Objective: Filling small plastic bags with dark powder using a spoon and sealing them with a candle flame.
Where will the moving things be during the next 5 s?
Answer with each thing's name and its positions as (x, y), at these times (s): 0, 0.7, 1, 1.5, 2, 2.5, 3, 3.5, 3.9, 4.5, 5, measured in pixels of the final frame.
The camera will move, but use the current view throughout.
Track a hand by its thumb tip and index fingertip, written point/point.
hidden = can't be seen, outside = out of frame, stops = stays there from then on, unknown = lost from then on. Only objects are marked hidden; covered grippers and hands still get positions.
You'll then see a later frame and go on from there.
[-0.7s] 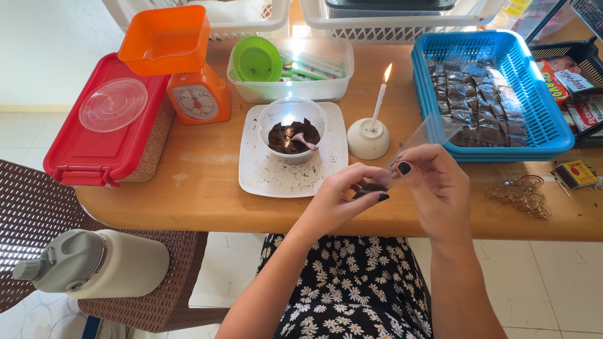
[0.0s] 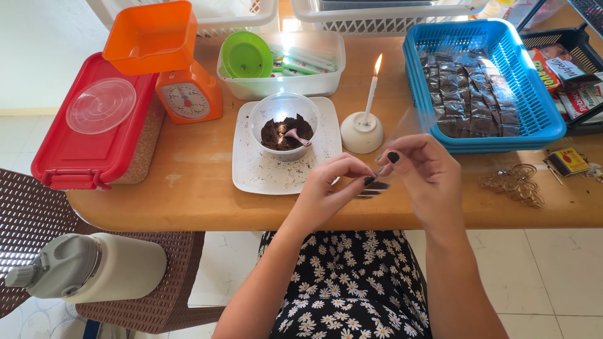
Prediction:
clear plastic bag strip with dark powder: (377, 180) (365, 182) (362, 185) (362, 181) (362, 183) (359, 181) (362, 184) stops
left hand: (369, 180)/(372, 176) (350, 173)/(343, 158) (355, 175)/(348, 164) (355, 175)/(360, 160) (352, 175)/(359, 159) (348, 174)/(356, 170) (355, 180)/(359, 166) (355, 175)/(359, 168) (356, 175)/(357, 168) (356, 178)/(359, 175) (356, 177)/(359, 175)
right hand: (392, 153)/(387, 147) (382, 173)/(389, 173) (377, 179)/(376, 166) (375, 177)/(378, 157) (377, 174)/(375, 166) (376, 174)/(371, 164) (376, 177)/(373, 176) (375, 174)/(371, 168) (377, 173)/(371, 169) (374, 176)/(370, 169) (376, 178)/(371, 176)

